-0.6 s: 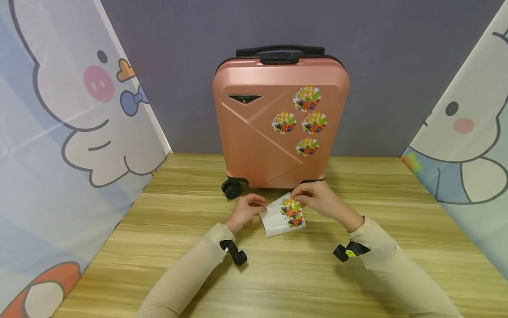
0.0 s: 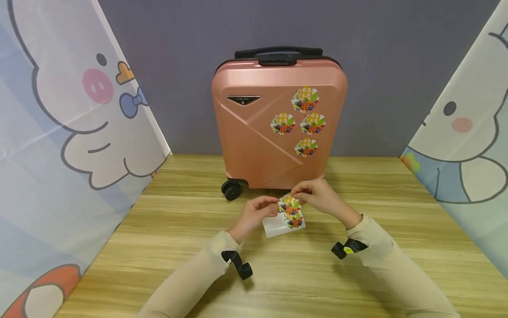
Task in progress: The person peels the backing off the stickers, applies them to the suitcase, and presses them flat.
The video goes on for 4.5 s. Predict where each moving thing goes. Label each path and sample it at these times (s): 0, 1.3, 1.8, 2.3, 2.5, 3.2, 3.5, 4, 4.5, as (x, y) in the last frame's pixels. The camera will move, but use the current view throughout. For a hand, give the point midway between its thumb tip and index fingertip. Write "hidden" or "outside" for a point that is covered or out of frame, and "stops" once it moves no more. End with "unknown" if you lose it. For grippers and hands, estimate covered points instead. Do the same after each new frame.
round fruit sticker: (289, 206) (286, 188) (280, 179) (276, 171) (274, 167) (267, 159) (263, 153) (254, 148) (248, 144)
left hand: (278, 206) (276, 192) (270, 182) (264, 173) (263, 169) (255, 161) (252, 157) (245, 153) (241, 149)
right hand: (294, 199) (292, 181) (287, 171) (282, 160) (281, 155) (277, 150) (274, 146) (264, 143) (258, 139)

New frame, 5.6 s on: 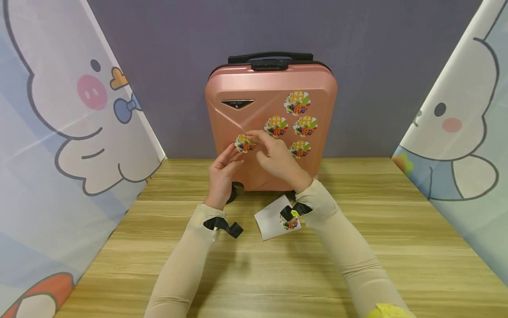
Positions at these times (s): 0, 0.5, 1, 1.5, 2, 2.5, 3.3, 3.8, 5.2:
round fruit sticker: (289, 221) (289, 221) (289, 221) (289, 221) (289, 221) (289, 221) (289, 221) (289, 221) (281, 210)
left hand: (234, 151) (234, 151) (232, 151) (223, 153) (227, 156) (244, 173) (274, 210) (280, 220) (275, 208)
right hand: (251, 141) (260, 126) (243, 140) (240, 141) (242, 156) (265, 161) (285, 190) (293, 205) (281, 206)

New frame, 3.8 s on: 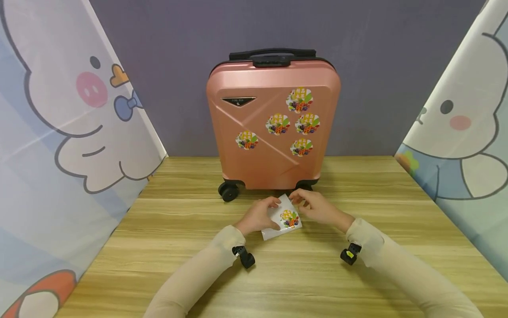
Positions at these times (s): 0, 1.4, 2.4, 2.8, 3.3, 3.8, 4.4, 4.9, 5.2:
round fruit sticker: (290, 218) (283, 210) (286, 209) (287, 210) (287, 210) (286, 208) (289, 199) (286, 197) (285, 195)
left hand: (281, 219) (276, 208) (275, 202) (272, 199) (271, 199) (269, 199) (265, 201) (271, 202) (276, 200)
right hand: (295, 205) (282, 206) (288, 207) (289, 208) (290, 206) (291, 206) (293, 198) (291, 193) (292, 191)

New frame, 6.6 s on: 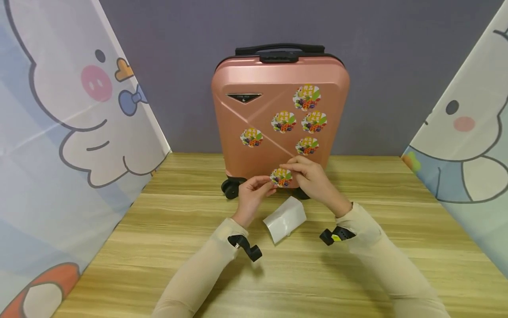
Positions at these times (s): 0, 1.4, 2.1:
round fruit sticker: (281, 178) (273, 157) (272, 155)
left hand: (272, 183) (265, 167) (261, 165)
right hand: (286, 168) (283, 152) (282, 160)

